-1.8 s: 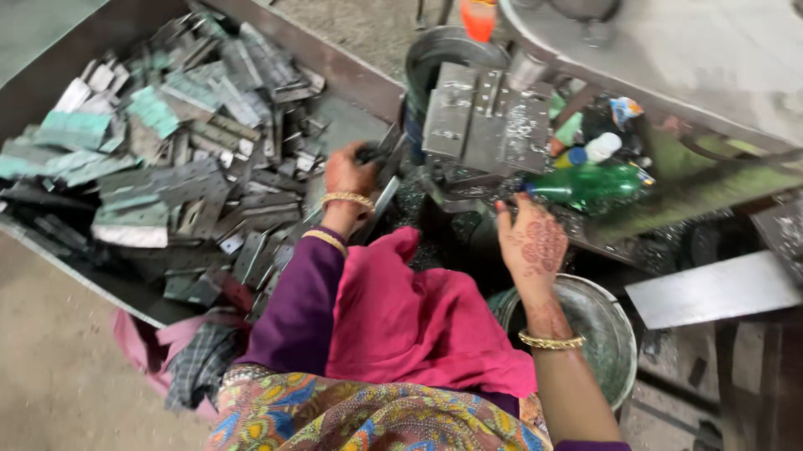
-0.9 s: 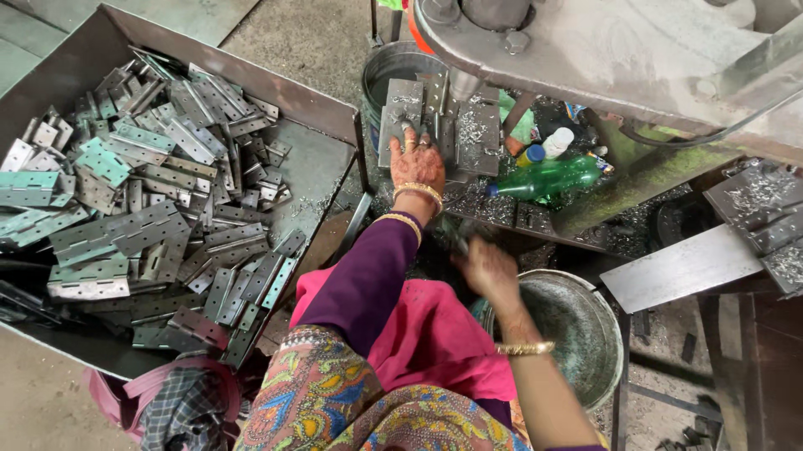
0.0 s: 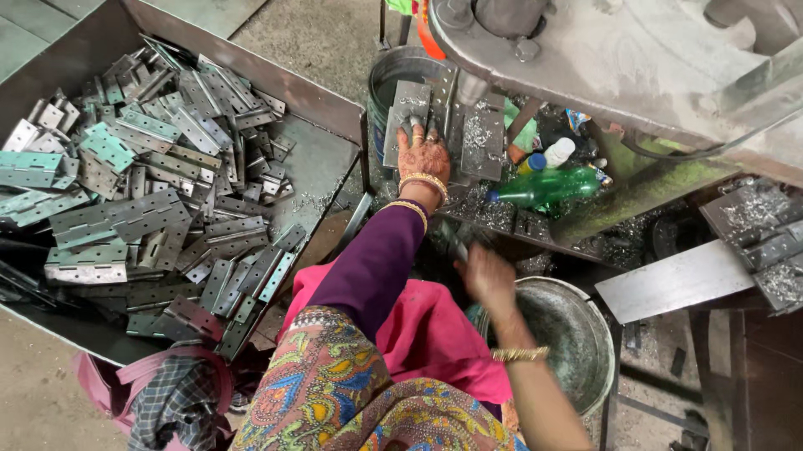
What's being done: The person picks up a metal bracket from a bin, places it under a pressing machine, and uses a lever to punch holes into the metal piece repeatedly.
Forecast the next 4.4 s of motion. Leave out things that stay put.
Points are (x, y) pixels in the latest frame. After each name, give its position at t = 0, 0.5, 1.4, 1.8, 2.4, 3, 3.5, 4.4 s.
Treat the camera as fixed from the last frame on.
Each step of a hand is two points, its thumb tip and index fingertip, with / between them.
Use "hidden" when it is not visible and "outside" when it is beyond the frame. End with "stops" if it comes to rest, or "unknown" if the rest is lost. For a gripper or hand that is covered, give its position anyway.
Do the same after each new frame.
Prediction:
bent metal press lever: (452, 238) (440, 244) (446, 233) (447, 235) (449, 239) (440, 247) (451, 263) (436, 228)
perforated steel hinge: (442, 100) (436, 111) (442, 185) (430, 161) (431, 137) (433, 116) (446, 131) hidden
perforated steel hinge: (270, 276) (270, 276) (270, 276) (270, 276) (270, 276) (270, 276) (270, 276) (376, 170)
left hand: (439, 153)/(436, 140) (436, 146)/(433, 135) (431, 187)/(440, 172) (430, 190)/(425, 181) (429, 162)/(423, 154) (429, 155)/(426, 140) (444, 159)/(440, 145) (372, 166)/(370, 144)
right hand: (458, 265)/(471, 254) (447, 284)/(462, 270) (451, 252)/(464, 246) (456, 252)/(466, 249) (455, 270)/(471, 268) (446, 284)/(458, 278) (448, 296)/(462, 292) (462, 232)/(478, 222)

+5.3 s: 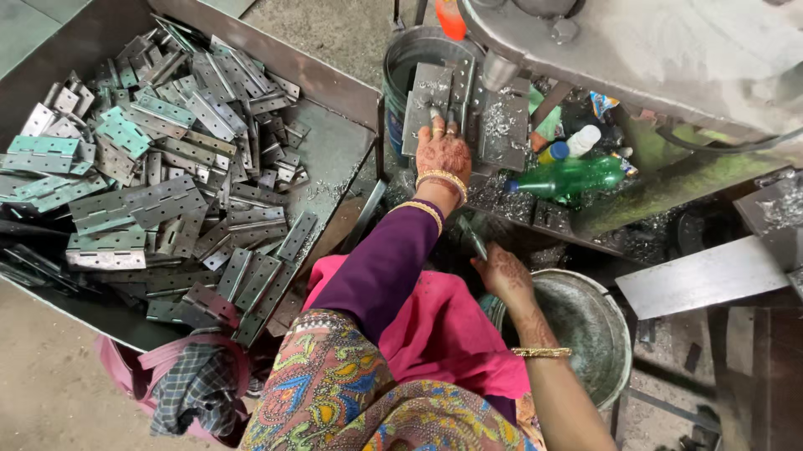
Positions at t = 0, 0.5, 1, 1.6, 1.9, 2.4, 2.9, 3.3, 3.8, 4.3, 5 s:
bent metal press lever: (465, 228) (470, 220) (472, 218) (459, 233) (462, 229) (465, 208) (465, 214) (466, 232) (467, 224) (467, 232) (464, 226)
perforated steel hinge: (463, 98) (465, 84) (465, 82) (461, 90) (459, 87) (456, 164) (457, 144) (462, 114) (465, 113) (457, 119) (463, 93)
left hand: (458, 155)/(454, 143) (459, 148)/(453, 136) (460, 141)/(454, 138) (454, 132)/(450, 114) (463, 123)/(455, 110) (442, 186)/(449, 169) (447, 180)/(443, 172) (464, 141)/(455, 132) (460, 145)/(455, 138) (456, 158)/(450, 157) (455, 133)/(451, 123)
right hand: (472, 258)/(488, 253) (474, 248)/(491, 244) (481, 244)/(495, 240) (469, 264)/(483, 260) (469, 258)/(485, 254) (473, 213)/(493, 202) (474, 226)/(489, 218) (469, 259)/(485, 254) (469, 260)/(485, 260) (472, 261)/(488, 261) (468, 260)/(483, 257)

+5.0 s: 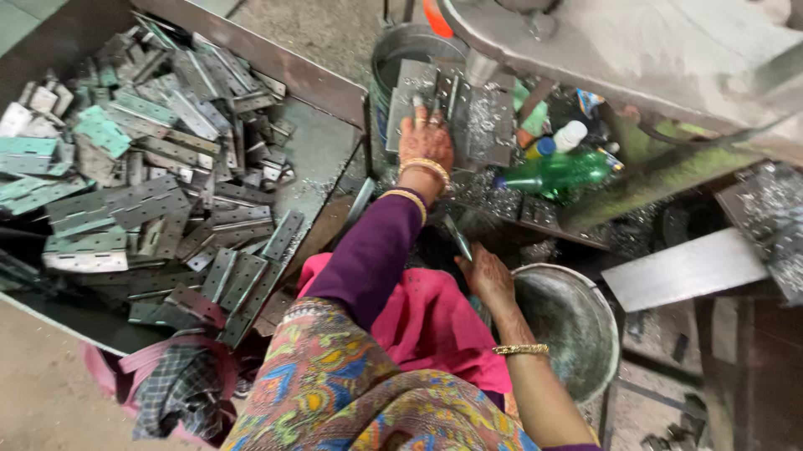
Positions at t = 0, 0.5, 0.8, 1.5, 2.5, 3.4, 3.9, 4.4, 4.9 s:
perforated steel hinge: (282, 236) (282, 236) (282, 236) (276, 233) (458, 108) (457, 76) (458, 92) stops
left hand: (442, 138)/(439, 128) (440, 142)/(436, 133) (453, 147)/(447, 141) (288, 233)/(283, 231) (449, 188)/(441, 177) (442, 145)/(441, 132) (442, 149)/(439, 141) (447, 146)/(439, 141) (451, 125)/(446, 115)
right hand: (457, 263)/(472, 259) (456, 261)/(473, 258) (452, 274)/(464, 271) (461, 269)/(476, 267) (464, 271)/(480, 260) (462, 259)/(481, 255) (466, 253)/(479, 247) (465, 250)/(478, 245) (462, 267)/(478, 262)

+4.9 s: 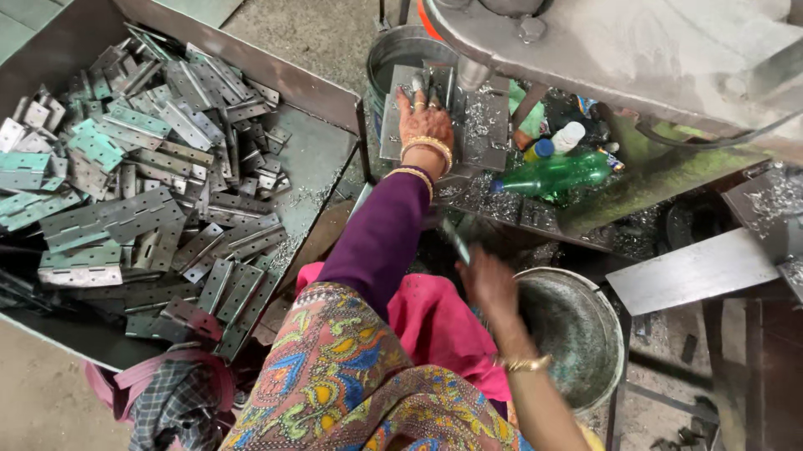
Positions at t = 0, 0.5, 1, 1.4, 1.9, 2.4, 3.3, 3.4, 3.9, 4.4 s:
bent metal press lever: (450, 233) (450, 226) (451, 230) (445, 244) (452, 232) (449, 232) (468, 233) (454, 237) (469, 246) (441, 216)
perforated steel hinge: (443, 90) (445, 176) (439, 159) (436, 129) (445, 112) (437, 108) (453, 105) (447, 100) (459, 100) hidden
left hand: (443, 122)/(438, 111) (432, 191)/(439, 172) (437, 187)/(433, 174) (445, 160)/(440, 145) (442, 149)/(437, 142) (437, 145)/(434, 131) (456, 142)/(444, 123) (454, 141)/(444, 124) (453, 134)/(446, 116) (264, 242)/(258, 218)
right hand: (459, 264)/(476, 258) (454, 247)/(469, 243) (471, 246)/(473, 244) (453, 276)/(463, 265) (457, 268)/(472, 264) (460, 262)/(477, 257) (470, 258)/(488, 253) (462, 267)/(478, 260) (461, 274)/(474, 266) (466, 213)/(483, 199)

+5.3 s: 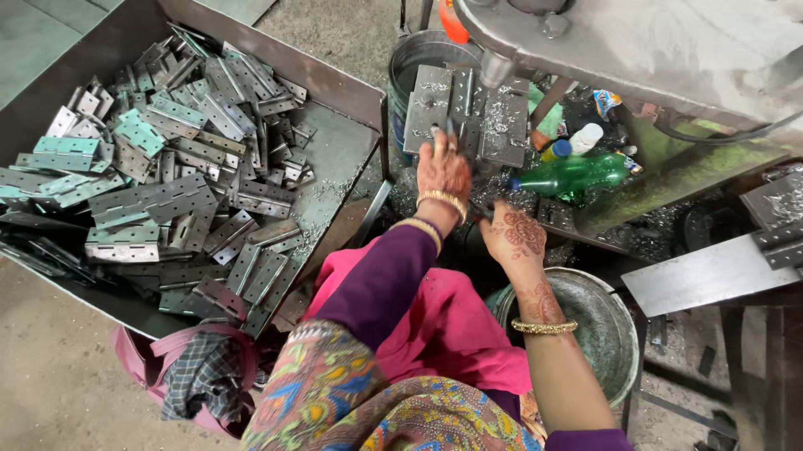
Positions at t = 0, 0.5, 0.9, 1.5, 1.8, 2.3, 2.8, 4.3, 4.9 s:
bent metal press lever: (476, 210) (470, 227) (463, 242) (470, 225) (466, 226) (465, 220) (462, 220) (463, 236) (466, 225)
perforated steel hinge: (464, 103) (468, 86) (461, 101) (466, 91) (465, 90) (461, 91) (457, 129) (458, 110) (454, 99)
left hand: (461, 173)/(456, 161) (462, 147)/(459, 133) (465, 161)/(458, 146) (461, 143)/(452, 140) (456, 145)/(449, 148) (458, 123)/(456, 117) (451, 171)/(443, 146) (457, 144)/(453, 127) (457, 136)/(453, 121)
right hand: (481, 221)/(497, 209) (476, 259)/(491, 256) (467, 274)/(481, 271) (478, 245)/(493, 244) (470, 257)/(489, 253) (473, 245)/(492, 242) (470, 235)/(484, 231) (464, 262)/(479, 260) (472, 263)/(489, 257)

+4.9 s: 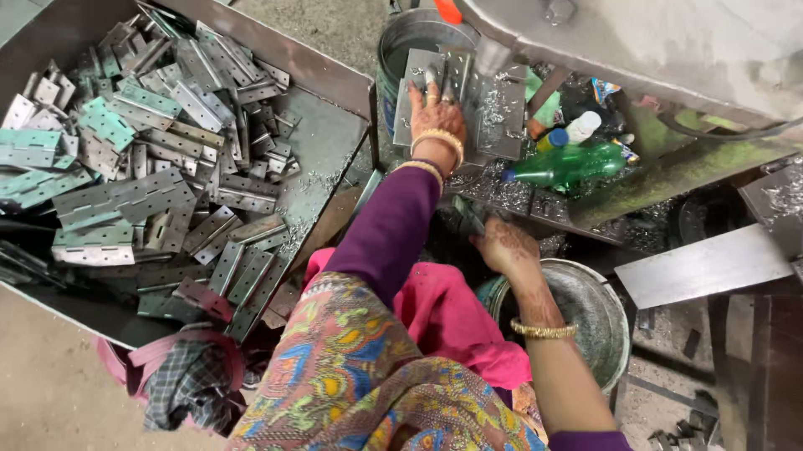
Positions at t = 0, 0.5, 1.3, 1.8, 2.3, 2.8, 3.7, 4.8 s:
perforated steel hinge: (260, 231) (260, 231) (260, 231) (292, 212) (471, 77) (462, 57) (461, 81) (473, 112)
left hand: (458, 118)/(453, 101) (466, 116)/(456, 96) (376, 159)/(375, 150) (297, 202)/(296, 200) (462, 145)/(453, 141) (455, 125)/(450, 122) (454, 122)/(453, 108) (480, 117)/(475, 114)
right hand: (471, 250)/(488, 243) (470, 247)/(490, 241) (481, 256)/(496, 250) (479, 253)/(495, 250) (476, 248)/(493, 241) (467, 254)/(483, 244) (462, 249)/(479, 240) (471, 233)/(486, 226)

